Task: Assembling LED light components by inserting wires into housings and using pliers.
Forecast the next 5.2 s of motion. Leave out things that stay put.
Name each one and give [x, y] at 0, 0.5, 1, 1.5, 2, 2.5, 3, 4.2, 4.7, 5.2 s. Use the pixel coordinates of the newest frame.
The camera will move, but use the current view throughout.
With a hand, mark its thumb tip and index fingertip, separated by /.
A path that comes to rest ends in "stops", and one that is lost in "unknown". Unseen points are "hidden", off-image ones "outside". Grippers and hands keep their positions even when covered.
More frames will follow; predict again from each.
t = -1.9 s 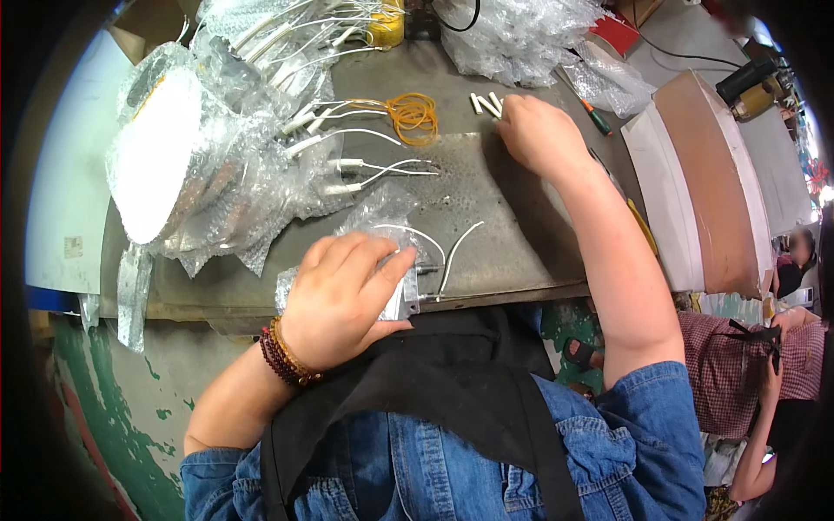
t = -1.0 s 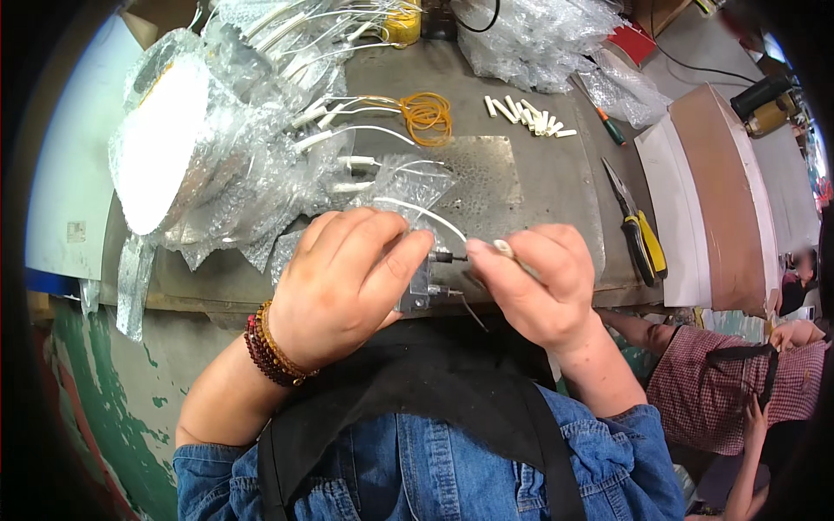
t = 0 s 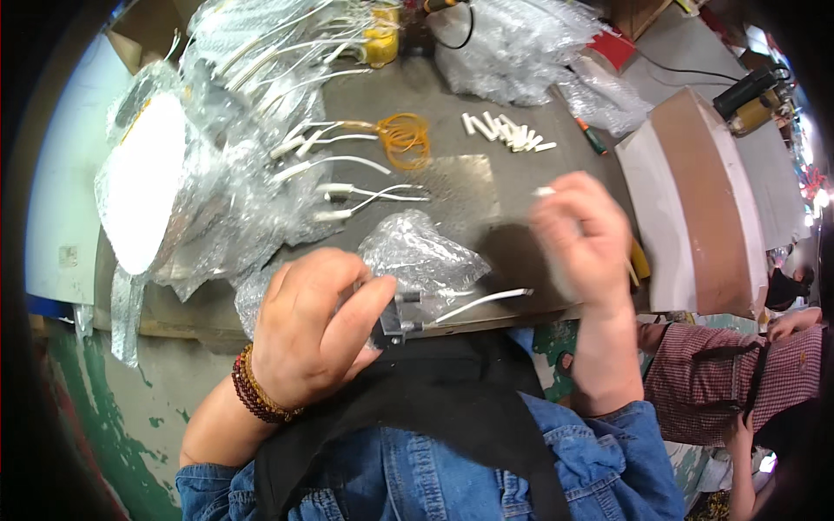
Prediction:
bubble-wrapped metal plate with two wires: [384, 319] [365, 314] [366, 323] [289, 298] [290, 294] [284, 296] [349, 299] [336, 312] [290, 303] [288, 301]
loose piece of bubble wrap: [420, 254] [620, 40] [599, 86] stops
short white insulating sleeve: [543, 193] [530, 213] [518, 231] [507, 248] [513, 257] [478, 277] [438, 274] [389, 282] hidden hidden
short white insulating sleeve: [545, 146] [545, 146] [545, 146] [545, 146] [545, 146] [545, 146] [545, 146] [545, 146] [545, 146] [503, 252]
left hand: [363, 348]/[390, 284] [379, 341]/[377, 280] [374, 349]/[379, 285] [446, 291]/[428, 281] [449, 287]/[433, 280] [445, 285]/[434, 282] [350, 322]/[362, 242] [344, 348]/[341, 265] [435, 314]/[416, 304] [441, 313]/[420, 306]
right hand: [520, 238]/[535, 222] [636, 72]/[652, 76] [469, 296]/[475, 292] [490, 272]/[502, 269] [516, 262]/[505, 255] [488, 287]/[486, 270] [461, 287]/[463, 281] [458, 311]/[462, 300] [499, 250]/[509, 252] [517, 256]/[515, 240]

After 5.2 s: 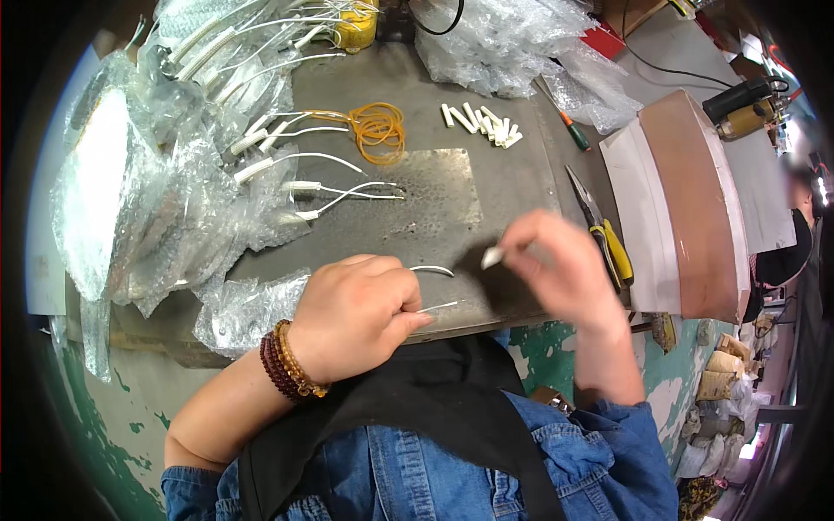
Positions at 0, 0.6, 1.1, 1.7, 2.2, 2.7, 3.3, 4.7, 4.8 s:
bubble-wrapped metal plate with two wires: [257, 309] [259, 306] [257, 308] [321, 323] [291, 326] [344, 388] [257, 370] [112, 292] [113, 292]
short white insulating sleeve: hidden hidden hidden [368, 296] [266, 253] [333, 336] [214, 349] hidden hidden
short white insulating sleeve: [493, 257] [481, 290] [432, 307] [392, 329] [282, 246] [350, 329] hidden hidden hidden
left hand: [423, 320]/[401, 314] [428, 319]/[405, 310] [424, 319]/[399, 310] [324, 356]/[309, 283] [298, 402]/[311, 237] [346, 388]/[376, 302] [271, 464]/[209, 312] [116, 303]/[83, 262] [117, 303]/[85, 262]
right hand: [506, 259]/[505, 244] [503, 302]/[500, 292] [467, 315]/[460, 302] [415, 334]/[410, 319] [542, 304]/[535, 293] [352, 370]/[356, 359] [483, 322]/[503, 321] [518, 1]/outside [522, 9]/outside

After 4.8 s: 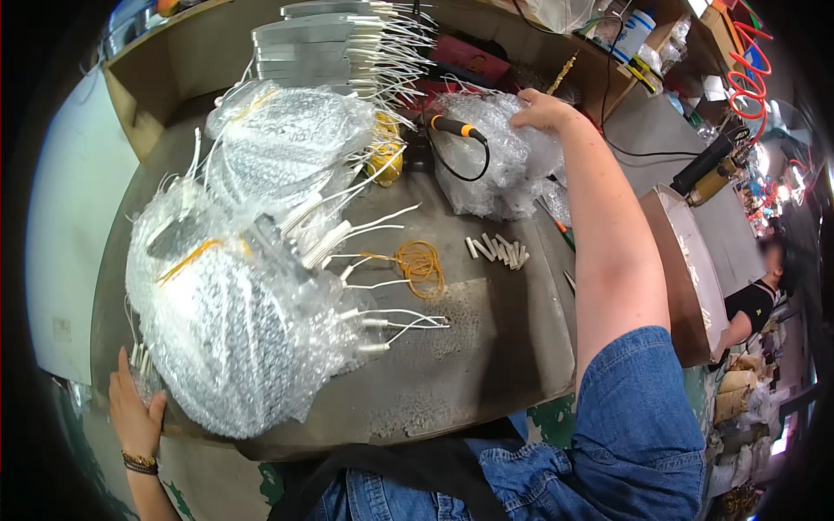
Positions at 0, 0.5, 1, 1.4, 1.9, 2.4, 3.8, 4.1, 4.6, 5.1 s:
bubble-wrapped metal plate with two wires: [146, 379] [139, 384] [138, 371] [97, 349] [96, 390] stops
bubble-wrapped metal plate with two wires: hidden hidden hidden [556, 97] [576, 291] [484, 416] [500, 424] [564, 430] [576, 438] [547, 451]
bubble-wrapped metal plate with two wires: hidden hidden hidden [570, 96] [601, 304] [498, 404] [372, 415] stops
left hand: [156, 393]/[119, 349] [152, 395]/[117, 347] [145, 393]/[111, 344] [98, 364]/[77, 330] [274, 471]/[235, 422] [480, 449]/[467, 358] [491, 446]/[528, 378] [543, 457]/[589, 394] [548, 450]/[595, 412] [541, 496]/[575, 419]
right hand: [514, 125]/[521, 95] [511, 122]/[521, 94] [509, 125]/[516, 89] [545, 105]/[570, 66] [548, 356]/[562, 237] [497, 470]/[482, 330] [548, 425]/[550, 423] [624, 406]/[637, 401] [590, 430]/[603, 422] [637, 395]/[639, 386]

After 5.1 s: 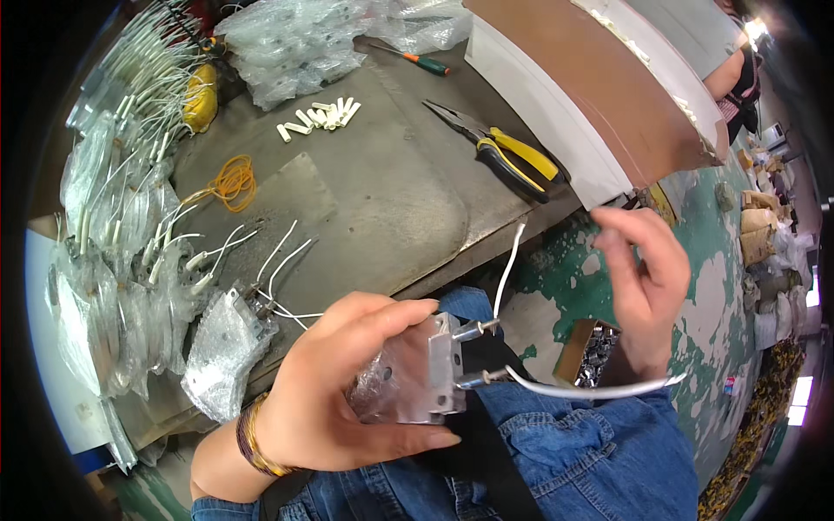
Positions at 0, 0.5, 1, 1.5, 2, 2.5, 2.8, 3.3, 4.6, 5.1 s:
bubble-wrapped metal plate with two wires: [404, 371] [358, 371] [384, 357] [399, 356] [429, 353] [427, 360] [401, 361] [355, 385] [240, 341] hidden
left hand: [434, 440]/[432, 311] [321, 411]/[404, 324] [430, 416]/[395, 293] [421, 409]/[429, 295] [471, 409]/[439, 291] [466, 414]/[427, 295] [435, 440]/[425, 302] [287, 392]/[412, 316] [271, 379]/[220, 314] [297, 299]/[275, 296]
right hand: [591, 244]/[588, 227] [411, 351]/[405, 314] [426, 328]/[442, 309] [542, 257]/[542, 255] [479, 324]/[466, 289] [469, 323]/[459, 299] [498, 288]/[485, 274] [437, 306]/[402, 280] [308, 281]/[327, 269] [341, 165]/[352, 162]

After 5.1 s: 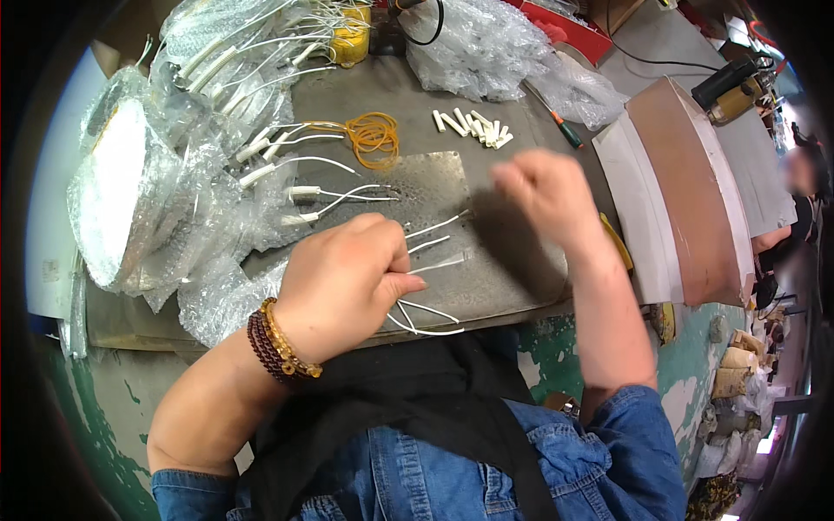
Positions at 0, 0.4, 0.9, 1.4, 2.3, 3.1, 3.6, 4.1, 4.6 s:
bubble-wrapped metal plate with two wires: hidden hidden hidden hidden [341, 324] [340, 306] hidden hidden hidden
short white insulating sleeve: hidden hidden [486, 251] [493, 245] [385, 292] [384, 275] hidden hidden hidden
short white insulating sleeve: hidden [508, 126] [508, 126] [508, 126] [508, 126] [508, 126] [508, 126] [515, 134] [493, 260]
left hand: [409, 282]/[391, 270] [418, 281]/[393, 272] [421, 284]/[399, 275] [424, 284]/[401, 276] [334, 358]/[343, 276] [339, 345]/[327, 259] [384, 324]/[382, 246] [423, 299]/[398, 288] [419, 297]/[396, 290]
right hand: [492, 181]/[499, 183] [512, 166]/[510, 158] [502, 259]/[498, 243] [512, 254]/[509, 237] [413, 297]/[407, 288] [552, 227]/[559, 240] [430, 303]/[459, 295] [527, 138]/[529, 129] [508, 266]/[512, 253]

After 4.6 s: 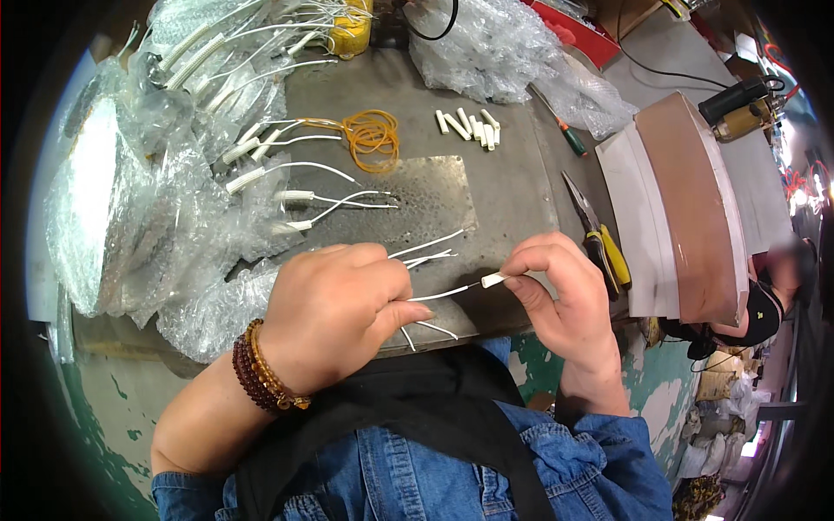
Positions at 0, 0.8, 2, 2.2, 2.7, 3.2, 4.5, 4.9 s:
bubble-wrapped metal plate with two wires: hidden [313, 321] [306, 400] [307, 398] [342, 406] hidden [51, 333] [51, 333]
bubble-wrapped metal plate with two wires: [219, 313] [219, 313] [219, 313] [219, 313] [219, 313] [219, 313] [219, 313] [325, 306]
short white insulating sleeve: hidden [357, 284] [335, 309] [326, 309] [355, 375] hidden hidden hidden
short white insulating sleeve: [493, 279] [379, 324] [290, 355] [288, 351] [330, 425] hidden hidden hidden
left hand: [413, 313]/[389, 306] [331, 373]/[306, 264] [265, 423]/[370, 292] [277, 409]/[357, 279] [384, 482]/[379, 351] unknown
right hand: [505, 281]/[511, 270] [412, 326]/[403, 313] [338, 448]/[334, 434] [326, 448]/[344, 431] [381, 453]/[400, 433] [492, 248]/[500, 256] [405, 320]/[407, 306] [407, 309]/[396, 296]

